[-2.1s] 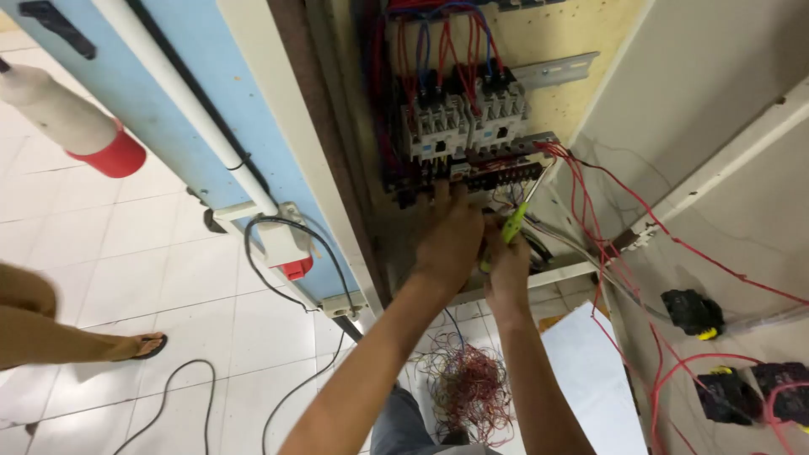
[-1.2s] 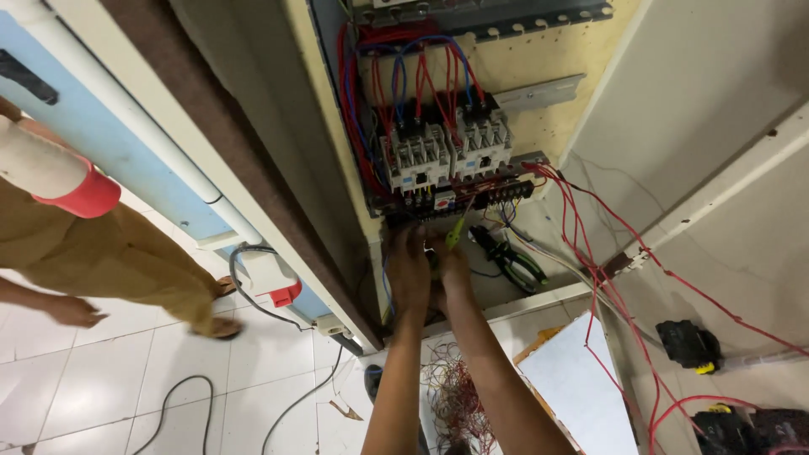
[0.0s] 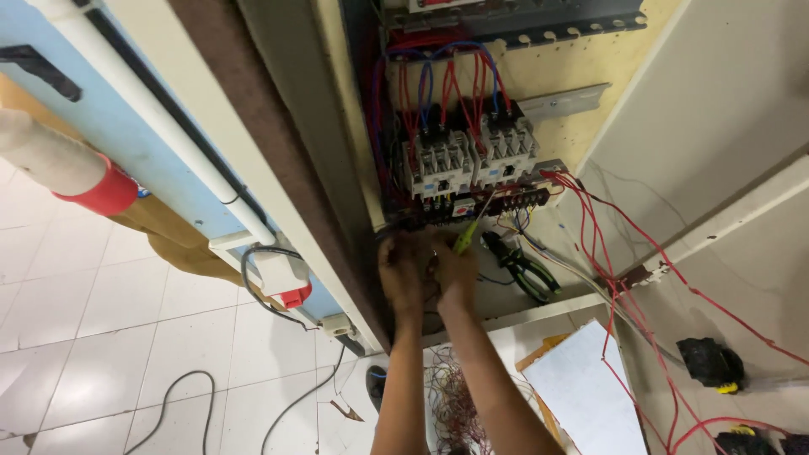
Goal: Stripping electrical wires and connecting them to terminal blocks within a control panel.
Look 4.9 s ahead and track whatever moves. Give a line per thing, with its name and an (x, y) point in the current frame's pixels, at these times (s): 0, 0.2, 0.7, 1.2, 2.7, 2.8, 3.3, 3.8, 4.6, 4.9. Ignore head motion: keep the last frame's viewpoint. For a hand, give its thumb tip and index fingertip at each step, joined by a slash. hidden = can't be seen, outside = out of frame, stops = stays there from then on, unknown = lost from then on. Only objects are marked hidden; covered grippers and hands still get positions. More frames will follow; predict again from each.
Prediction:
green-handled screwdriver: (466, 236) (464, 238) (471, 273) (464, 273) (460, 264) (462, 266) (455, 259) (461, 257) (464, 265) (460, 255)
long blue wire: (393, 291) (394, 291) (397, 290) (403, 292) (408, 297) (408, 297) (409, 292) (408, 297) stops
left hand: (404, 238)/(401, 238) (424, 238)/(422, 235) (426, 223)/(426, 218) (425, 226)/(431, 220) (427, 218)/(419, 217) (426, 217)/(419, 216) (424, 218)/(428, 213) (432, 222)/(436, 224) (424, 224)/(428, 220) (424, 226)/(430, 222)
right hand: (431, 231)/(433, 241) (420, 225)/(438, 237) (461, 295)/(464, 269) (459, 298)/(452, 281) (464, 278)/(462, 263) (471, 280)/(461, 266) (456, 282)/(453, 258) (467, 284)/(460, 266) (470, 283)/(466, 258) (469, 288)/(459, 263)

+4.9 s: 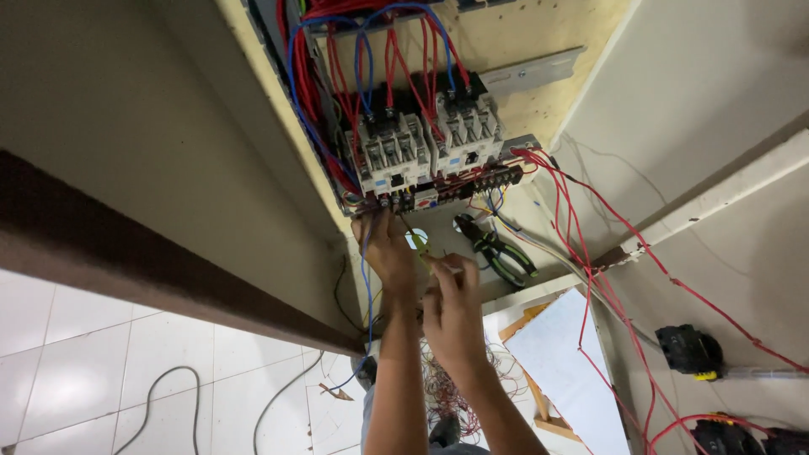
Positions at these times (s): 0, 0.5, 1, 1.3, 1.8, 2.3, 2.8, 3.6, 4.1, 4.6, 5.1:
green-handled screwdriver: (423, 252) (423, 260) (414, 264) (414, 269) (418, 266) (419, 261) (425, 261) (431, 257) (429, 255) (425, 260) (421, 259)
left hand: (388, 215)/(393, 210) (386, 212)/(392, 206) (361, 225)/(372, 246) (394, 217)/(394, 210) (390, 216)/(388, 212) (401, 205)/(396, 201) (397, 208)/(394, 203) (393, 205)/(391, 206) (392, 210)/(393, 208) (393, 211)/(391, 203) (398, 212)/(397, 200)
right hand: (435, 287)/(422, 261) (427, 288)/(411, 271) (415, 298)/(415, 292) (410, 304)/(410, 304) (424, 304)/(414, 285) (417, 283)/(429, 267) (419, 281)/(435, 263) (430, 279)/(438, 266) (433, 276)/(437, 267) (423, 279)/(430, 268) (417, 279)/(430, 273)

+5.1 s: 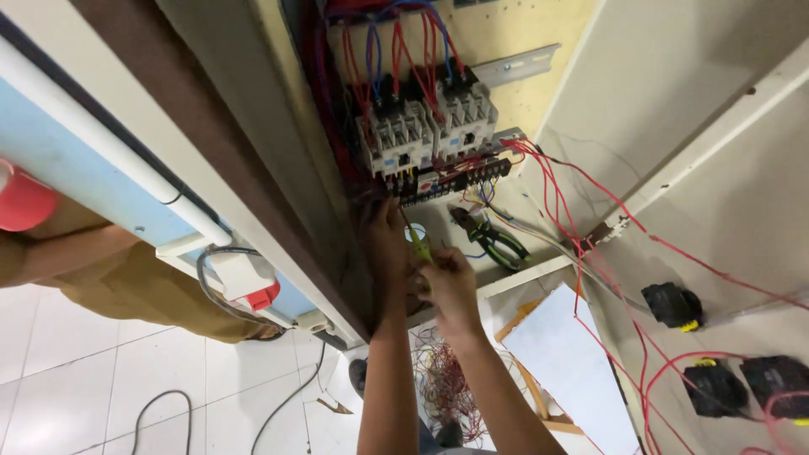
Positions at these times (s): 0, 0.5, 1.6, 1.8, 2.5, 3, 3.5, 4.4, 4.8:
left hand: (395, 208)/(394, 198) (397, 236)/(397, 233) (411, 222)/(420, 232) (413, 224)/(421, 234) (434, 255)/(422, 234) (377, 200)/(358, 187) (376, 195)/(359, 184) (360, 197)/(358, 194) (347, 199)/(343, 199)
right hand: (419, 266)/(430, 261) (431, 257)/(437, 267) (426, 261)/(430, 258) (420, 266)/(423, 267) (438, 253)/(433, 254) (421, 258)/(419, 261) (419, 255)/(424, 261) (425, 249)/(429, 260) (426, 246)/(425, 261)

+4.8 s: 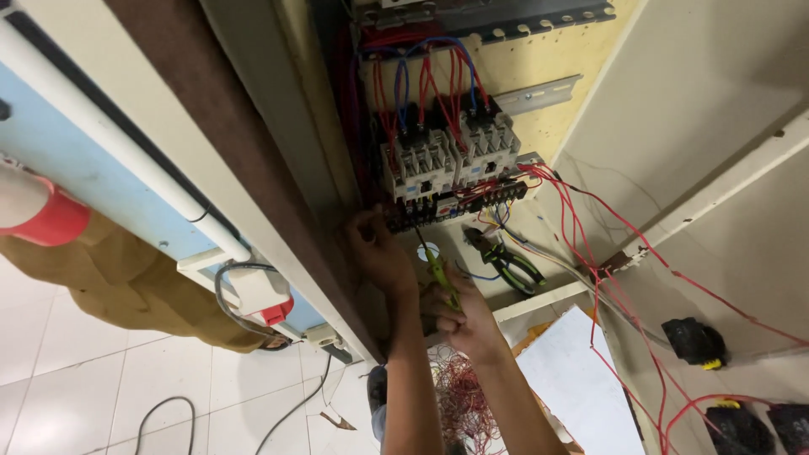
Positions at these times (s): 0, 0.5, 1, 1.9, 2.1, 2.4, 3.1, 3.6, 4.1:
green-handled screwdriver: (435, 268) (434, 273) (445, 313) (518, 211) (523, 213) (522, 211) (545, 247) (543, 211) (531, 205)
left hand: (367, 213)/(364, 213) (382, 222)/(373, 222) (424, 245)/(425, 227) (449, 252)/(441, 216) (452, 250)/(439, 213) (455, 249)/(441, 217) (460, 244)/(445, 214) (459, 242)/(446, 212) (491, 270)/(478, 223)
right hand: (443, 261)/(441, 276) (436, 270)/(437, 277) (437, 298)/(433, 298) (502, 218)/(508, 223) (500, 217)/(513, 221) (506, 218)/(513, 230) (532, 262)/(532, 260) (516, 199)/(521, 204) (509, 200)/(510, 205)

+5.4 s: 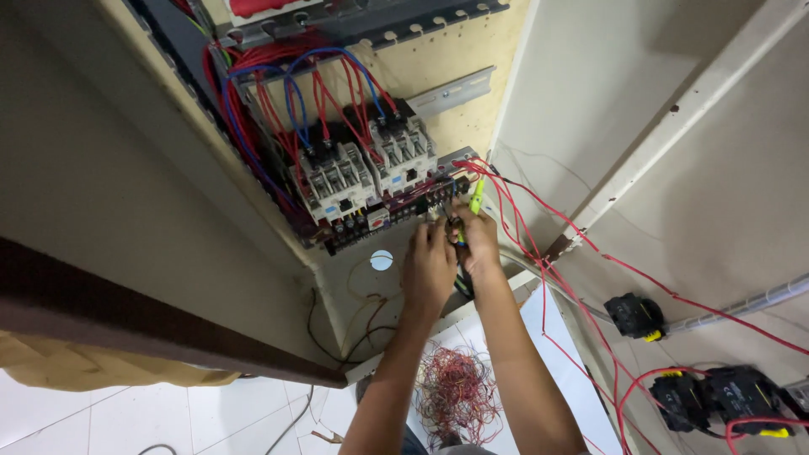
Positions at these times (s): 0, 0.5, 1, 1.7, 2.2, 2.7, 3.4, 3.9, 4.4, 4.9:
left hand: (443, 244)/(444, 220) (443, 244)/(440, 222) (455, 239)/(458, 211) (449, 245)/(452, 214) (452, 221)/(453, 197) (448, 232)/(450, 199) (429, 229)/(433, 201) (441, 227)/(447, 203) (445, 205)/(445, 198) (445, 205)/(446, 188)

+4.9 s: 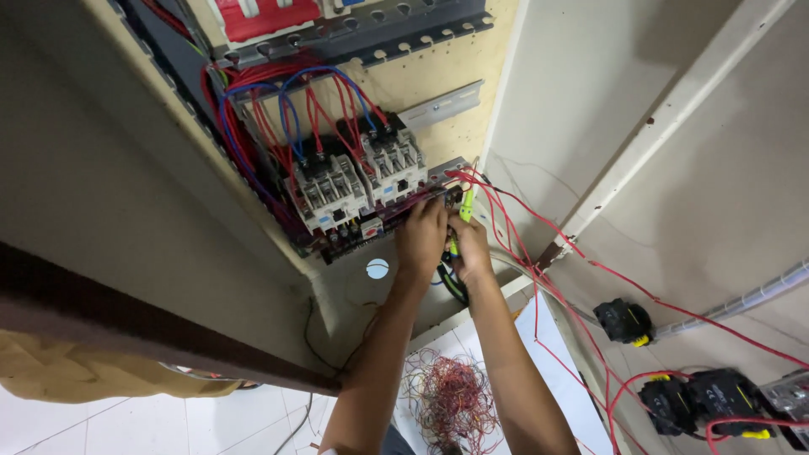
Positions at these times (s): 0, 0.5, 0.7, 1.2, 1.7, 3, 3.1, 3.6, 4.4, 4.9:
green-handled screwdriver: (465, 207) (479, 212) (492, 225) (474, 266) (488, 281) (470, 315) (477, 294) (468, 221) (470, 211) (464, 216)
short blue wire: (436, 282) (455, 230) (463, 209) (450, 244) (449, 277) (487, 221) (487, 221) hidden hidden hidden
left hand: (441, 212)/(442, 195) (462, 207)/(460, 201) (478, 217)/(471, 207) (444, 251)/(450, 248) (441, 281)/(447, 277) (449, 211)/(448, 217) (452, 213)/(450, 220) (449, 226)/(456, 224) (445, 213)/(450, 195) (439, 204)/(438, 191)
right hand: (446, 215)/(445, 218) (451, 209)/(450, 210) (456, 217)/(455, 222) (453, 260)/(453, 272) (461, 283)/(452, 292) (467, 338)/(463, 314) (462, 309)/(463, 299) (448, 222)/(452, 216) (456, 194)/(457, 197) (452, 209)/(450, 206)

